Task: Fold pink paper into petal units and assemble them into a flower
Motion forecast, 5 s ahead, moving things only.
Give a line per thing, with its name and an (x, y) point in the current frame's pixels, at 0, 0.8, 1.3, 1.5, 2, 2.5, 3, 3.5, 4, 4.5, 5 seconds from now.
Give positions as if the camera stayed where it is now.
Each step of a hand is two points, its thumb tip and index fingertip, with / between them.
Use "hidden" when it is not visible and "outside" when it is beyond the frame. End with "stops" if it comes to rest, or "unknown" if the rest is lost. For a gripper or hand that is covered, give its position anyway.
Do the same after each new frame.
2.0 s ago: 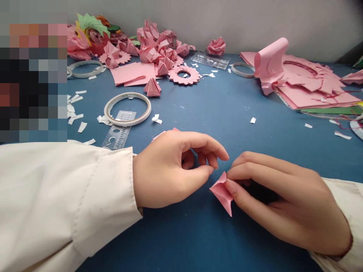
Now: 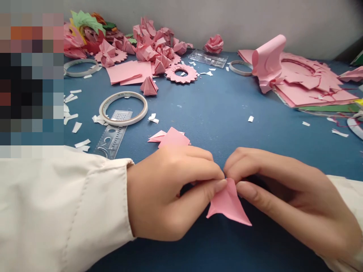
small folded pink paper petal: (228, 202) (225, 206) (223, 206) (222, 203) (223, 205) (224, 204) (225, 205) (223, 207) (227, 218) (222, 216) (226, 229)
left hand: (215, 177)/(202, 209) (219, 180)/(212, 205) (216, 178)/(210, 203) (212, 179)/(205, 203) (203, 179)/(202, 213) (209, 178)/(206, 217) (212, 184)/(210, 219) (216, 193)/(206, 228) (218, 197)/(207, 225) (220, 202)/(206, 234) (222, 210)/(210, 246)
right hand: (222, 182)/(224, 201) (211, 191)/(231, 202) (204, 195)/(219, 201) (205, 193)/(218, 198) (210, 191)/(226, 198) (210, 188)/(216, 191) (213, 188)/(221, 196) (223, 195)/(228, 211) (227, 204)/(219, 209) (224, 210)/(234, 220) (243, 222)/(218, 226)

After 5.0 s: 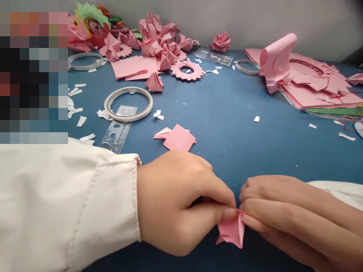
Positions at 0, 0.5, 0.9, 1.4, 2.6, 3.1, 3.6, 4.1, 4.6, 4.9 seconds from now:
small folded pink paper petal: (231, 227) (228, 209) (232, 202) (237, 166) (219, 185) (218, 184) (219, 183) (218, 185) (217, 179) (219, 180)
left hand: (228, 208)/(215, 244) (220, 184)/(223, 211) (220, 167)/(219, 186) (208, 166)/(205, 186) (208, 166)/(209, 184) (206, 166)/(208, 186) (204, 168)/(214, 190) (206, 170)/(214, 198) (201, 166)/(214, 185) (201, 165)/(210, 185)
right hand: (250, 220)/(223, 224) (227, 248)/(225, 211) (237, 189)/(230, 200) (229, 193)/(234, 177) (225, 171)/(213, 178) (227, 176)/(218, 182) (228, 173)/(223, 185) (232, 176)/(221, 183) (229, 174)/(222, 184) (230, 173)/(220, 180)

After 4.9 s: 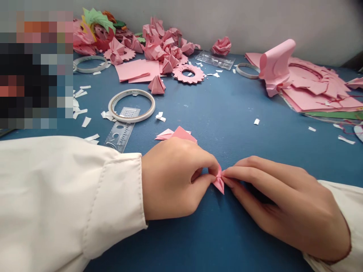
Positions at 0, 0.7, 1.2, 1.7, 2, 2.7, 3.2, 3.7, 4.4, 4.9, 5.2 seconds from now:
small folded pink paper petal: (220, 180) (219, 183) (219, 184) (218, 182) (219, 184) (217, 186) (219, 185) (218, 184) (217, 187) stops
left hand: (202, 165)/(210, 185) (205, 168)/(213, 183) (207, 165)/(204, 188) (205, 167)/(202, 189) (204, 167)/(201, 187) (207, 167)/(202, 191) (206, 163)/(209, 186) (206, 166)/(202, 187) (207, 168)/(206, 188) (205, 168)/(205, 187) (205, 168)/(203, 189)
right hand: (230, 173)/(220, 180) (228, 171)/(218, 176) (229, 169)/(218, 177) (231, 168)/(214, 178) (230, 169)/(217, 179) (228, 175)/(219, 179) (215, 188)/(218, 181) (227, 175)/(216, 176) (224, 175)/(217, 182) (227, 177)/(213, 178) (211, 203)/(212, 186)

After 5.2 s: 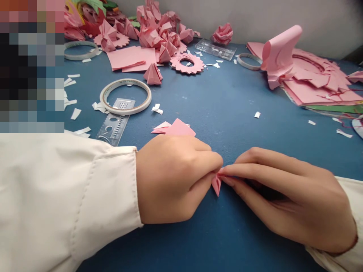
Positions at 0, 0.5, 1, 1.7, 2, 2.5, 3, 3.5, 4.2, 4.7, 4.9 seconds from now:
small folded pink paper petal: (217, 183) (218, 183) (218, 183) (216, 167) (216, 169) (216, 171) (216, 172) (216, 174) (214, 172) (219, 184) (220, 184)
left hand: (205, 162)/(202, 184) (204, 161)/(204, 182) (202, 158)/(202, 180) (208, 182)/(205, 197) (206, 185)/(208, 191) (200, 183)/(206, 193) (198, 187)/(212, 194) (199, 195)/(199, 207) (187, 193)/(201, 193) (206, 162)/(207, 179) (199, 164)/(203, 179)
right hand: (210, 197)/(212, 180) (234, 166)/(216, 173) (228, 169)/(216, 173) (230, 170)/(214, 173) (233, 169)/(217, 175) (229, 168)/(216, 176) (229, 169)/(217, 174) (232, 170)/(215, 174) (229, 167)/(215, 172) (227, 167)/(214, 178) (227, 168)/(218, 181)

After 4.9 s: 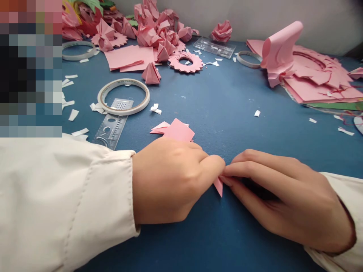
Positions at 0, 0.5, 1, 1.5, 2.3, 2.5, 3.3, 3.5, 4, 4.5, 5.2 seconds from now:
small folded pink paper petal: (219, 185) hidden hidden hidden hidden hidden hidden hidden (219, 163) (220, 166) (221, 170)
left hand: (197, 164)/(202, 180) (217, 177)/(215, 188) (214, 184)/(230, 204) (218, 180)/(214, 200) (221, 189)/(203, 199) (221, 189)/(204, 198) (221, 193)/(209, 196) (216, 196)/(204, 202) (235, 226)/(221, 214) (210, 200)/(201, 208) (206, 190)/(196, 202)
right hand: (226, 168)/(217, 181) (227, 169)/(224, 185) (226, 170)/(230, 191) (225, 168)/(228, 190) (224, 169)/(227, 189) (225, 169)/(227, 189) (223, 169)/(225, 187) (226, 169)/(226, 187) (225, 169)/(226, 188) (228, 169)/(222, 186) (226, 240)/(223, 208)

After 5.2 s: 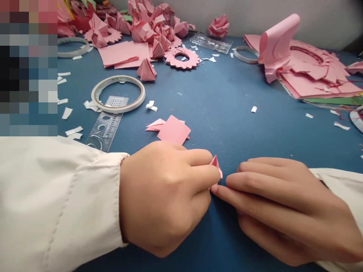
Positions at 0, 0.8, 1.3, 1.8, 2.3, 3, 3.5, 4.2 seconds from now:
small folded pink paper petal: (217, 166) (218, 169) (218, 170) (218, 173) (215, 157) (218, 160) (215, 162) (210, 168)
left hand: (201, 186)/(192, 199) (202, 187)/(195, 197) (201, 188)/(189, 198) (204, 190)/(193, 202) (206, 183)/(210, 208) (206, 208)/(196, 207) (208, 209)/(186, 219) unknown
right hand: (222, 235)/(220, 204) (230, 199)/(208, 189) (233, 192)/(207, 195) (229, 180)/(217, 182) (224, 168)/(214, 174) (224, 167)/(216, 176) (224, 169)/(215, 177) (222, 168)/(214, 173)

